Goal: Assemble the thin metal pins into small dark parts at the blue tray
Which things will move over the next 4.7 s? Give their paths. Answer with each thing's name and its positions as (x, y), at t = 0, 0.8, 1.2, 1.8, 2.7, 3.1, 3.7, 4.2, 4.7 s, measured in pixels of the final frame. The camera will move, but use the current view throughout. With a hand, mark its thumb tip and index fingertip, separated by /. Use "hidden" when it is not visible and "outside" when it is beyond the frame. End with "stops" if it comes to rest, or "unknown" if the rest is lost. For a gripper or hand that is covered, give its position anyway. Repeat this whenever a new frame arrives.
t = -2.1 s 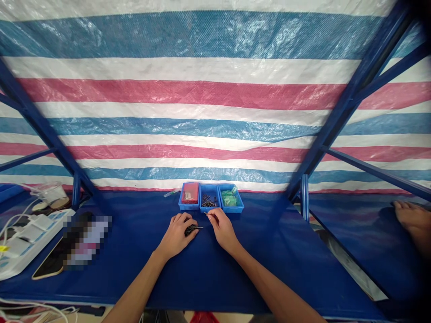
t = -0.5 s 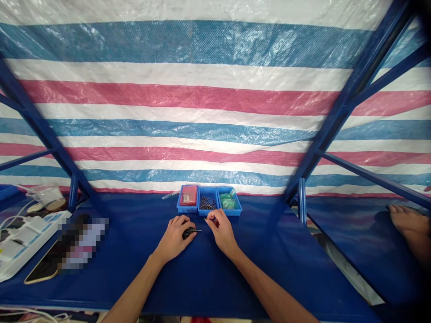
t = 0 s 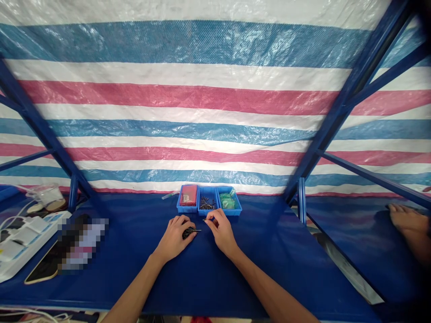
thin metal pin: (205, 219) (203, 218) (206, 217) (208, 216) (212, 212) (212, 212) (212, 215) (213, 209) (212, 214)
right hand: (208, 219)/(206, 221) (208, 218)/(204, 218) (210, 216)/(207, 219) (209, 216)/(211, 220) (213, 214)/(212, 217) (213, 214)/(213, 217) (212, 214)/(213, 217) (218, 212)/(211, 212) (212, 214)/(212, 216)

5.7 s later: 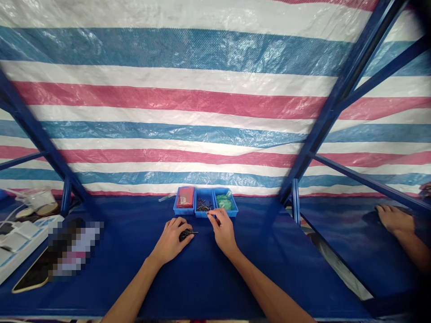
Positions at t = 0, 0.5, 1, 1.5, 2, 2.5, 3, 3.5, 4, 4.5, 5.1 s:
thin metal pin: (208, 213) (209, 216) (209, 210) (208, 213) (202, 220) (206, 213) stops
right hand: (211, 214)/(207, 214) (209, 216)/(210, 219) (211, 213)/(209, 214) (212, 214)/(206, 215) (206, 219)/(203, 223) (207, 217)/(205, 215) (207, 218)/(202, 213) (207, 217)/(202, 215) (207, 219)/(204, 219) stops

